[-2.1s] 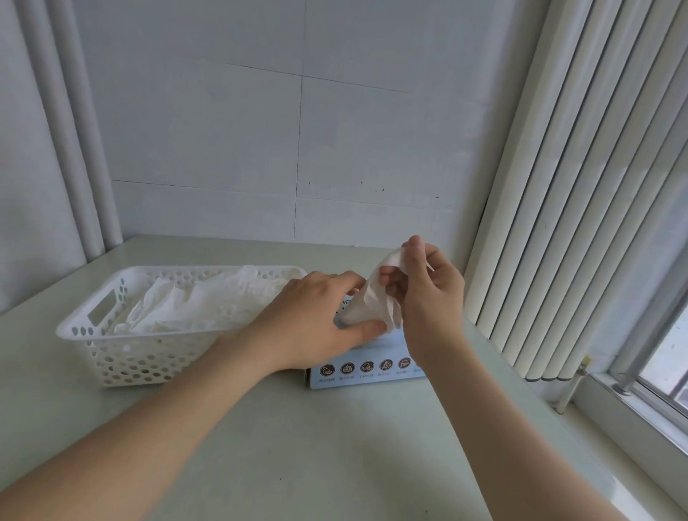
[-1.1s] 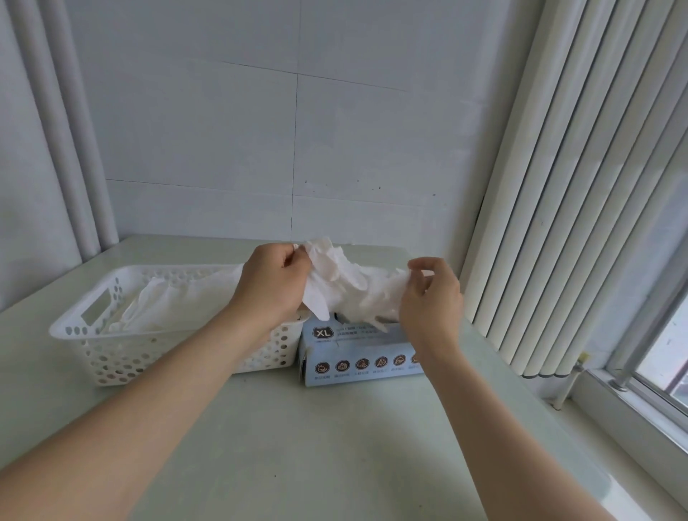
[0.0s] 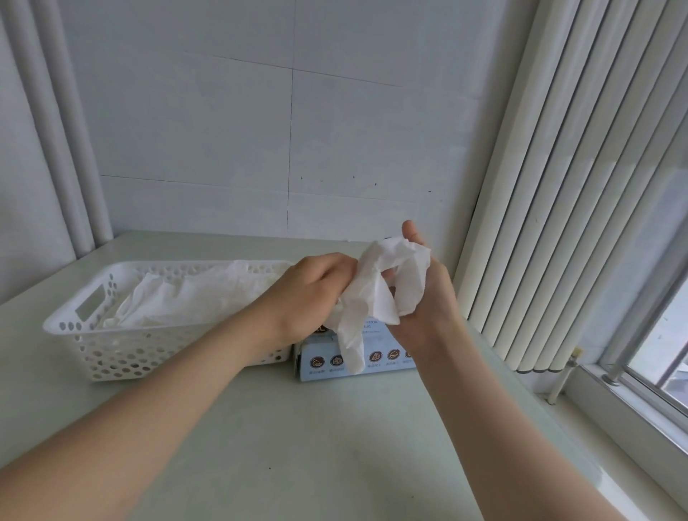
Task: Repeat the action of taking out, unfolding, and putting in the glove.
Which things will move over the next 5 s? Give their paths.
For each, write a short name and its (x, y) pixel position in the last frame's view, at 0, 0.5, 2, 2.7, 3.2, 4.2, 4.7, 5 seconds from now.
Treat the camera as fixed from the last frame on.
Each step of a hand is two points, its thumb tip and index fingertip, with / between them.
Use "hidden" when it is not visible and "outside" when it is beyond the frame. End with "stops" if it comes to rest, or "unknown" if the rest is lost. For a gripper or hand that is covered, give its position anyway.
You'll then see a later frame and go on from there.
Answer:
white disposable glove: (376, 285) (353, 286) (325, 295) (237, 275) (159, 292) stops
left hand: (349, 264)/(367, 284) (338, 239)/(340, 257) (296, 195)/(317, 202) (196, 208)/(198, 221) (146, 264)/(138, 237) (190, 303)/(197, 301) (253, 275)/(259, 273) (289, 281)/(270, 304)
right hand: (406, 239)/(394, 223) (396, 260)/(389, 238) (349, 257)/(351, 268) (266, 243)/(283, 249) (257, 254)/(250, 247) (209, 293)/(201, 280) (339, 277)/(312, 273) (349, 280)/(350, 276)

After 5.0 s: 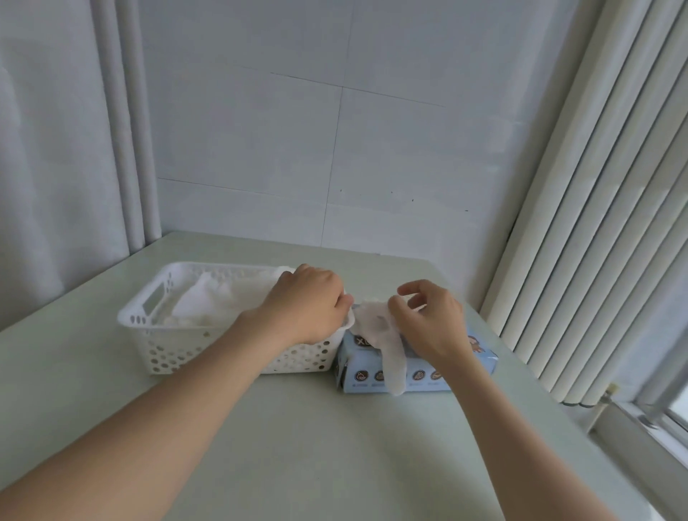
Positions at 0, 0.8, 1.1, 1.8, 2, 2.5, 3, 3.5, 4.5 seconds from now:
white disposable glove: (383, 335) (406, 308) (402, 310) (374, 326) (379, 323) (392, 308) (372, 312) (373, 295) (243, 297)
left hand: (338, 293)/(318, 314) (375, 269)/(376, 282) (413, 278)/(400, 275) (368, 259)/(379, 271) (370, 250)/(369, 266) (358, 215)/(354, 231) (353, 216)/(348, 233) (344, 211)/(336, 230) (188, 270)/(187, 240)
right hand: (395, 296)/(396, 292) (426, 289)/(410, 280) (406, 286)/(393, 278) (379, 311)/(371, 293) (388, 296)/(378, 300) (404, 280)/(405, 299) (397, 299)/(385, 296) (401, 273)/(392, 275) (307, 261)/(295, 250)

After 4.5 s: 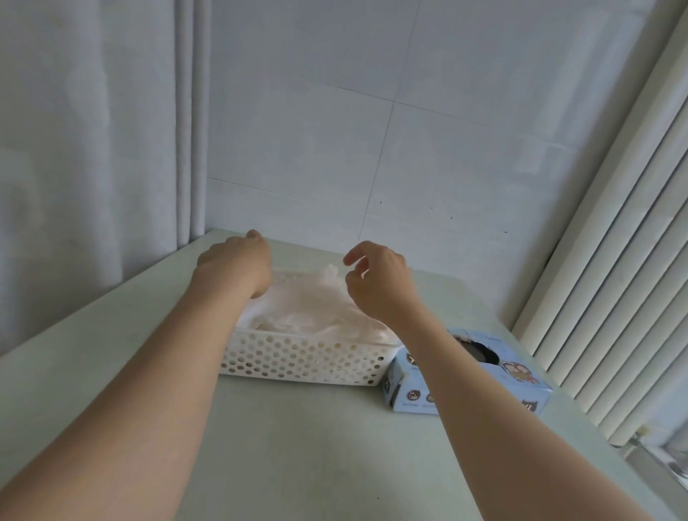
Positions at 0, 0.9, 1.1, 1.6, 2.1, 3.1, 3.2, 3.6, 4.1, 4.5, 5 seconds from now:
white disposable glove: hidden hidden hidden hidden (438, 346) (476, 328) (476, 330) (475, 339) (464, 336) (465, 342) (478, 338)
left hand: (246, 272)/(244, 242) (394, 284)/(399, 286) (440, 341)/(429, 325) (452, 372)/(425, 342) (452, 373)/(423, 349) (463, 325)/(445, 317) (456, 315)/(443, 320) (439, 310)/(431, 321) (426, 293)/(419, 307) (434, 300)/(429, 318) (431, 336)/(427, 343)
right hand: (361, 274)/(348, 261) (463, 323)/(433, 322) (492, 348)/(466, 346) (444, 355)/(478, 359) (455, 337)/(447, 337) (508, 287)/(479, 317) (510, 287)/(478, 318) (512, 292)/(532, 339) (491, 310)/(498, 316) (474, 306)/(454, 307) (508, 303)/(490, 306)

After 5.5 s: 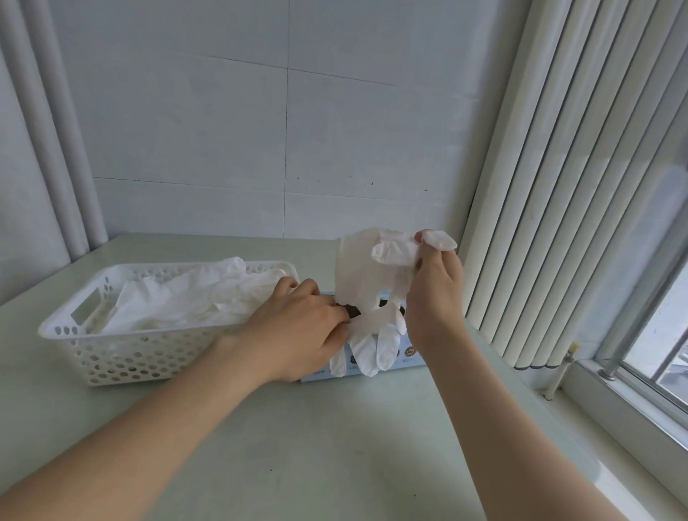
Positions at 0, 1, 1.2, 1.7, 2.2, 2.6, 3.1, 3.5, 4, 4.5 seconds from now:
white disposable glove: (374, 263) (326, 300) (314, 300) (281, 279) (268, 281) (213, 264) (159, 280) (167, 293) stops
white disposable glove: (371, 338) (317, 349) stops
left hand: (346, 319)/(342, 328) (327, 247)/(339, 265) (320, 246)/(332, 249) (292, 212)/(294, 205) (276, 198)/(285, 204) (207, 194)/(212, 206) (124, 267)/(110, 230) (204, 287)/(211, 267) (223, 319)/(234, 266) (207, 291)/(224, 282)
right hand: (427, 241)/(408, 241) (380, 235)/(363, 268) (335, 276)/(333, 263) (341, 265)/(335, 264) (355, 279)/(345, 279) (330, 243)/(314, 244) (265, 242)/(242, 230) (226, 273)/(217, 270) (289, 261)/(264, 245) (253, 270)/(229, 275)

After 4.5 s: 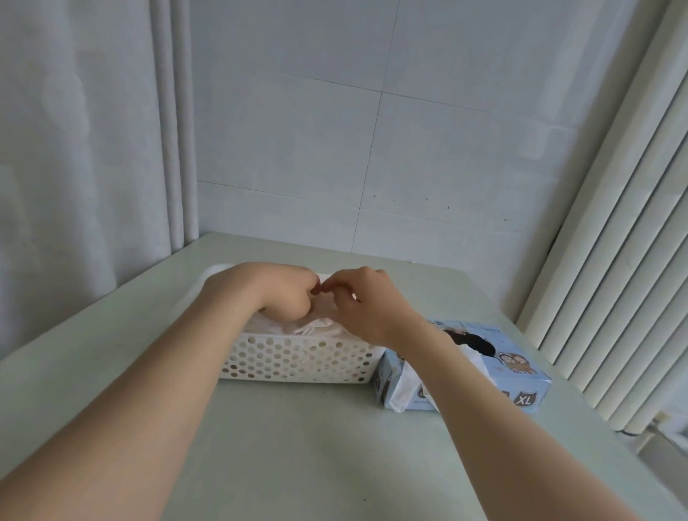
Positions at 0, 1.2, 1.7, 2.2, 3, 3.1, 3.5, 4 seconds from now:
white disposable glove: (414, 381) (469, 349) (491, 325) (465, 334) (492, 342) (480, 352) (478, 359) (484, 352)
left hand: (303, 301)/(314, 293) (404, 335)/(417, 344) (457, 340)/(430, 295) (432, 289)/(429, 294) (430, 267)/(428, 290) (425, 260)/(432, 286) (445, 267)/(440, 275) (452, 253)/(446, 271)
right hand: (348, 287)/(322, 288) (468, 297)/(450, 297) (491, 281)/(465, 296) (462, 304)/(444, 299) (477, 270)/(443, 297) (451, 279)/(431, 295) (423, 299)/(455, 296) (451, 298)/(435, 288)

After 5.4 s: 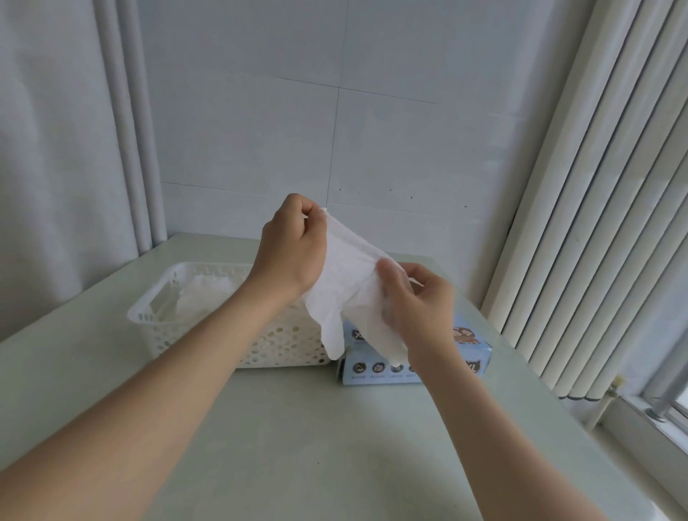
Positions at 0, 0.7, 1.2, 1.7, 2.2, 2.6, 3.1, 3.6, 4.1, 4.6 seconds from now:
white disposable glove: (349, 281) (244, 283) (258, 298) stops
white disposable glove: hidden hidden hidden hidden hidden hidden hidden hidden (401, 314) (416, 300)
left hand: (314, 205)/(317, 217) (198, 229)/(196, 236) (227, 275)/(255, 274) (278, 281)/(244, 318) (345, 315)/(336, 317) (373, 366)/(352, 343) (373, 371)/(360, 354) (372, 369)/(361, 353) (375, 366)/(360, 356) (379, 359)/(365, 348)
right hand: (388, 264)/(381, 279) (281, 249)/(297, 247) (270, 274)/(295, 277) (324, 292)/(337, 286) (419, 315)/(405, 330) (397, 336)/(420, 354) (406, 339)/(425, 352) (401, 339)/(378, 344) (426, 295)/(420, 292) (449, 260)/(459, 255)

